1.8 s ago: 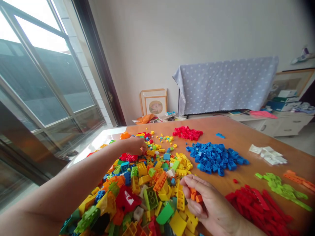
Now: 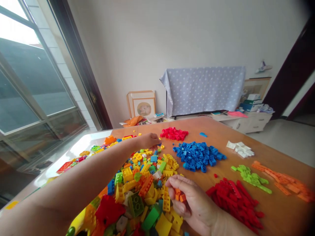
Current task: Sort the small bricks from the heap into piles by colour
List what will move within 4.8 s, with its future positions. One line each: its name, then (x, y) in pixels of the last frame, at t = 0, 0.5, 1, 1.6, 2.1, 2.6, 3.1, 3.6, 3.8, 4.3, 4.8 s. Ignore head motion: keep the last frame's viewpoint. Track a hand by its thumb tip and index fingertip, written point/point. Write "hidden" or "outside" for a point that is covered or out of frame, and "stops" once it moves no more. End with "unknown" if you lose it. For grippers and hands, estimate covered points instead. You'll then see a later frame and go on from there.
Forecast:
handful of small orange bricks: (180, 195) (179, 195) (179, 195) (179, 197) (179, 199) (179, 200) (179, 200) (179, 200) (178, 199) (178, 197) (188, 189)
left hand: (163, 143)/(158, 145) (178, 140)/(173, 146) unknown
right hand: (172, 178)/(169, 185) (171, 178)/(169, 185) (171, 179)/(168, 185) (170, 179)/(168, 187) (170, 182)/(167, 190) (169, 183)/(168, 191) (169, 183)/(168, 191) (169, 182)/(168, 191) (170, 180)/(168, 189) (171, 181)/(168, 189) (179, 177)/(174, 172)

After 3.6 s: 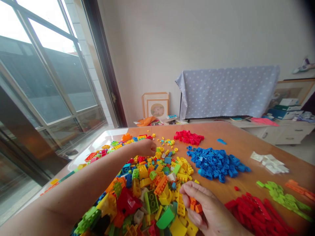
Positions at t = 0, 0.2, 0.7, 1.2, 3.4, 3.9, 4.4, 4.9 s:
handful of small orange bricks: (195, 205) (195, 204) (195, 202) (206, 195) hidden hidden hidden hidden
left hand: (153, 154)/(153, 155) (155, 161)/(156, 159) (157, 155)/(159, 155) (191, 167)/(189, 167) unknown
right hand: (186, 185)/(184, 194) (187, 183)/(184, 192) (187, 184)/(184, 192) (198, 181)/(191, 176) outside outside outside (285, 178)/(273, 170)

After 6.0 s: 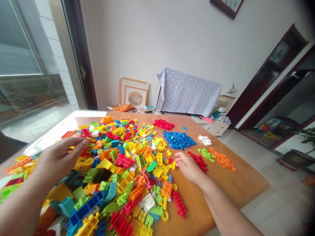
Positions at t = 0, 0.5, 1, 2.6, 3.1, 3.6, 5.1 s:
left hand: (87, 145)/(86, 143) (87, 144)/(86, 143) (88, 144)/(86, 143) (92, 144)/(88, 144) (92, 145)/(90, 145) (92, 147)/(90, 145) (97, 152)/(97, 153)
right hand: (179, 162)/(175, 157) (176, 163)/(172, 160) (171, 163)/(164, 156) (183, 154)/(179, 151) (172, 163)/(167, 162) (172, 162)/(167, 162) (153, 126)/(151, 125)

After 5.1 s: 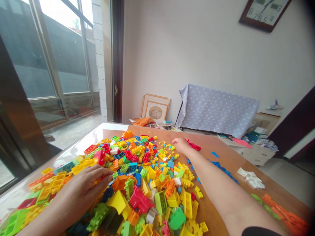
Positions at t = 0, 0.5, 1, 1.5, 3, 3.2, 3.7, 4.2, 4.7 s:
right hand: (175, 146)/(172, 144) (176, 148)/(174, 149) (171, 148)/(169, 148) (171, 147)/(168, 146) (146, 155)/(145, 150) (153, 158)/(150, 155) (164, 153)/(162, 151) (146, 145)/(145, 143) (137, 158)/(137, 155)

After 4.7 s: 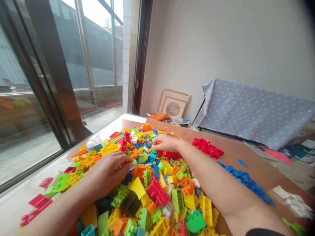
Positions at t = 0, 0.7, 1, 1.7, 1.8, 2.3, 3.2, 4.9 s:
left hand: (134, 164)/(133, 166) (133, 163)/(133, 165) (133, 163)/(133, 166) (115, 143)/(122, 140) (114, 142)/(123, 141) (108, 142)/(120, 142) stops
right hand: (154, 149)/(154, 147) (163, 146)/(158, 144) (160, 150)/(158, 153) (142, 143)/(145, 144) (136, 141)/(137, 142) (158, 142)/(153, 142) unknown

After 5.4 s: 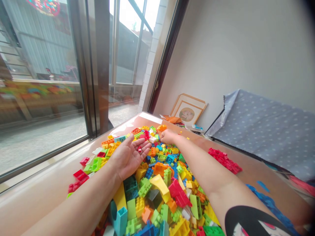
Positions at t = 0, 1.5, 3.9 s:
right hand: (161, 142)/(163, 142) (163, 136)/(164, 137) (186, 138)/(187, 137)

